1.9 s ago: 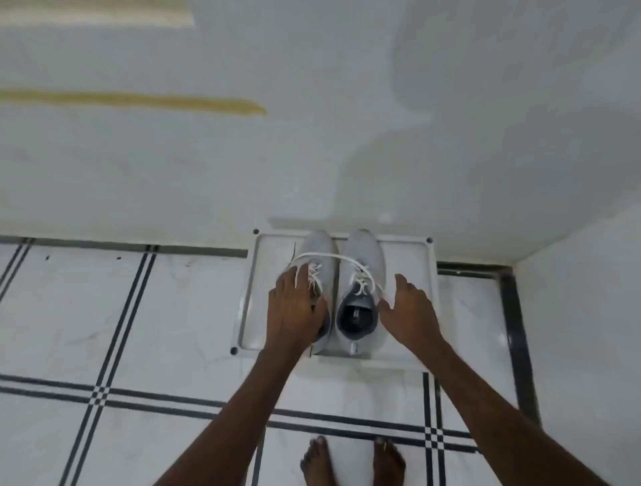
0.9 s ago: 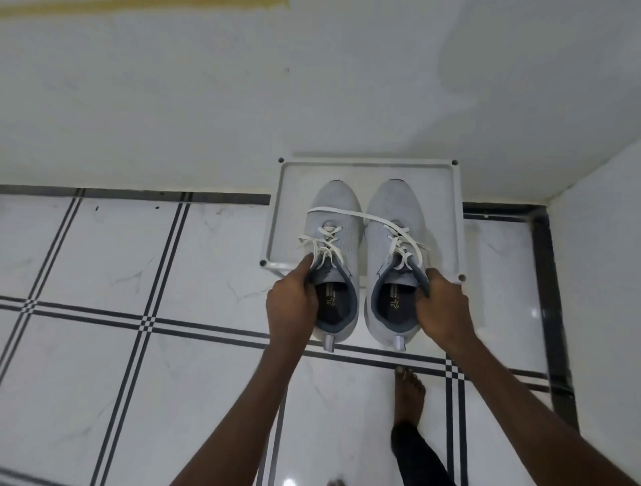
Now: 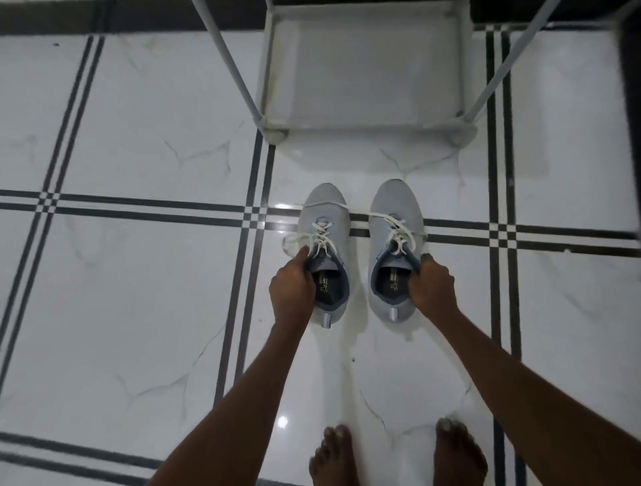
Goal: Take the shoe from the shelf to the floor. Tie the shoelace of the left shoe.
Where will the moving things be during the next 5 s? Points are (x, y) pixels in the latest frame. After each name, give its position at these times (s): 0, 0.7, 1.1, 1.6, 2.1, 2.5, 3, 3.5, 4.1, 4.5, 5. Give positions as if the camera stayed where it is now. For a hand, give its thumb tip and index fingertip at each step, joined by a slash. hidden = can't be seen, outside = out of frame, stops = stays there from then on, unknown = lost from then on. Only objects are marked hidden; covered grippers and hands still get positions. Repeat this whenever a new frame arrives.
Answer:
grey sneaker with white laces: (324, 253) (296, 241) (292, 245) (294, 244) (294, 245) (292, 246) (292, 249) stops
left hand: (298, 269)/(307, 246) (280, 254)/(282, 242) (266, 244)/(258, 258) (279, 247)/(275, 244) (284, 251)/(276, 248) (273, 252)/(270, 251) (250, 262)/(253, 259) (299, 222)/(304, 217) (277, 224)/(282, 223) (273, 228)/(284, 229) (276, 229)/(275, 223)
right hand: (420, 275)/(421, 273) (308, 245)/(297, 227) (313, 226)/(315, 214) (317, 239)/(316, 231) (317, 246)/(327, 241) (309, 242)/(317, 252) (324, 236)/(337, 245) (298, 199)/(295, 200) (294, 242)/(298, 252) (293, 231)/(284, 235) (290, 237)/(285, 238)

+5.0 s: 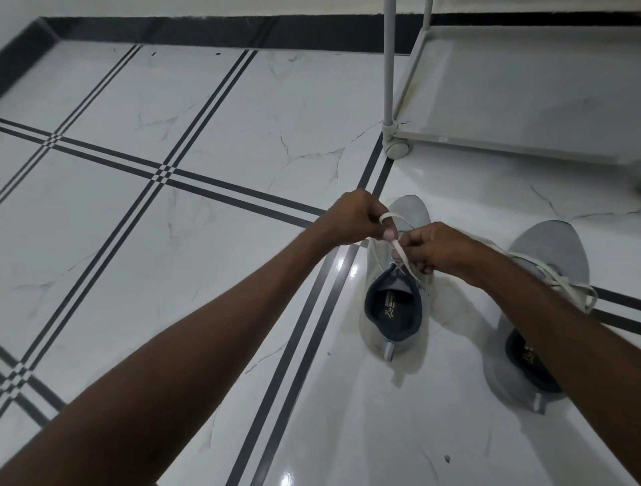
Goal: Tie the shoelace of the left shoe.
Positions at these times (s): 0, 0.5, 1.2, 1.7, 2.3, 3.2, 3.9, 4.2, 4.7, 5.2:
left hand: (389, 239)/(389, 232) (395, 236)/(392, 231) (390, 268)/(381, 259) (369, 271)/(358, 283) (350, 228)/(355, 237) (395, 240)/(405, 244) (402, 247)/(397, 244) (395, 244)/(387, 249) (345, 277)/(360, 278) (335, 286)/(338, 293)
right hand: (401, 255)/(394, 255) (411, 235)/(406, 237) (413, 264)/(414, 267) (423, 266)/(445, 285) (427, 230)/(424, 241) (406, 236)/(395, 229) (413, 243)/(402, 242) (413, 250)/(405, 247) (450, 263)/(440, 265) (453, 270)/(438, 271)

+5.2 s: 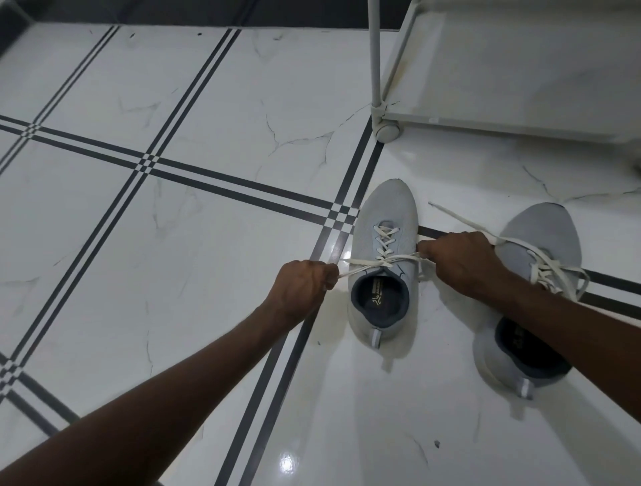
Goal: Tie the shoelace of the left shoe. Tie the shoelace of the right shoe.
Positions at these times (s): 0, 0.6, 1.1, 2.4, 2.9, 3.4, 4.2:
grey sneaker with white laces: (384, 260) (380, 260) (377, 264) (481, 253) stops
grey sneaker with white laces: (538, 289) (538, 289) (538, 289) (551, 298) stops
left hand: (323, 275)/(326, 283) (375, 267)/(367, 257) (368, 266)/(355, 267) (548, 280)/(542, 277) (490, 275)/(484, 269) (459, 255)/(436, 262) (501, 288)/(485, 294)
right hand: (443, 256)/(428, 257) (391, 253)/(395, 252) (399, 264)/(401, 266) (577, 308)/(607, 314) (603, 314)/(608, 326) (576, 304)/(592, 332) (565, 304)/(583, 330)

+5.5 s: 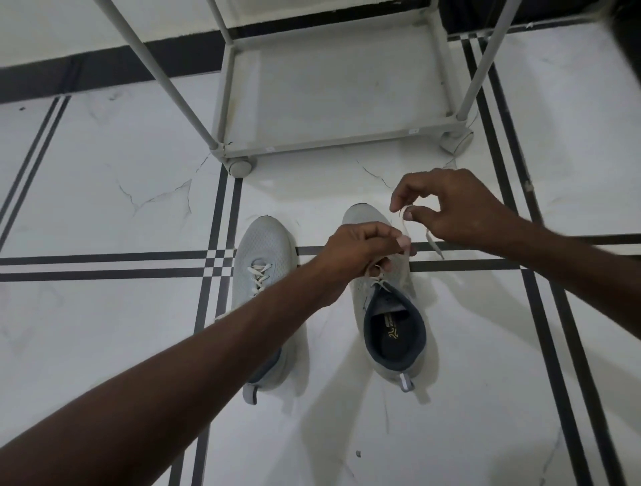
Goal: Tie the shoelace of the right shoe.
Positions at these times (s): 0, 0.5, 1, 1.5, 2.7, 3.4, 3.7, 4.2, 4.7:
grey sneaker with white laces: (386, 294) (385, 294) (383, 294) (385, 294) (382, 291) (369, 269) (366, 264) stops
left hand: (406, 242)/(404, 247) (373, 234)/(386, 233) (369, 235)/(371, 232) (366, 240)/(383, 230) (358, 266)/(354, 275) (325, 276)/(331, 289) (317, 241)/(325, 248) (344, 232)/(358, 235) (360, 239)/(364, 242)
right hand: (403, 214)/(395, 209) (400, 243)/(387, 247) (387, 274)/(407, 290) (372, 252)/(363, 256) (390, 265)/(411, 281) (413, 253)/(433, 265) (426, 229)/(436, 251) (382, 237)/(368, 243) (369, 237)/(356, 229)

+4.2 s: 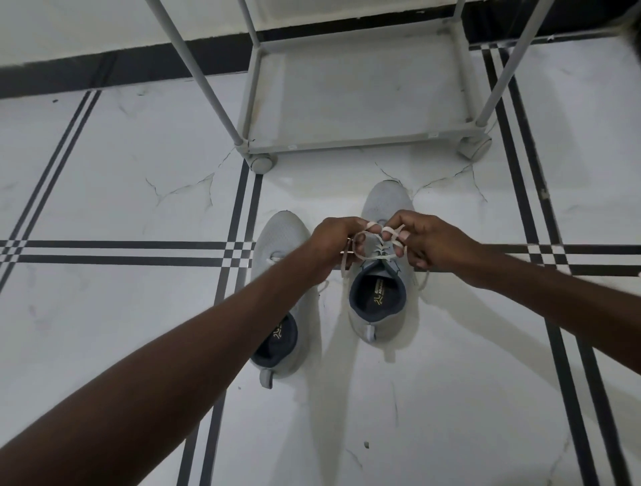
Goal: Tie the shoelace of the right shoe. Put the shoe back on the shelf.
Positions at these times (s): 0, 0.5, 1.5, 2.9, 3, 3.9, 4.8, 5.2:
grey sneaker with white laces: (275, 273) (275, 273) (275, 273) (275, 273) (275, 273) (275, 273) (272, 287) (179, 164)
grey sneaker with white laces: (381, 261) (380, 262) (383, 261) (387, 262) (387, 263) (379, 278) (360, 283) (373, 241)
left hand: (362, 229)/(376, 232) (377, 236)/(382, 239) (383, 241)/(376, 240) (363, 261)/(352, 247) (385, 271)/(370, 249) (369, 273)/(357, 282) (290, 327)/(282, 298) (267, 305)/(264, 275)
right hand: (400, 234)/(387, 239) (387, 233)/(375, 226) (394, 244)/(380, 243) (433, 251)/(417, 235) (402, 262)/(389, 241) (391, 267)/(396, 267) (370, 310)/(382, 272) (393, 282)/(399, 237)

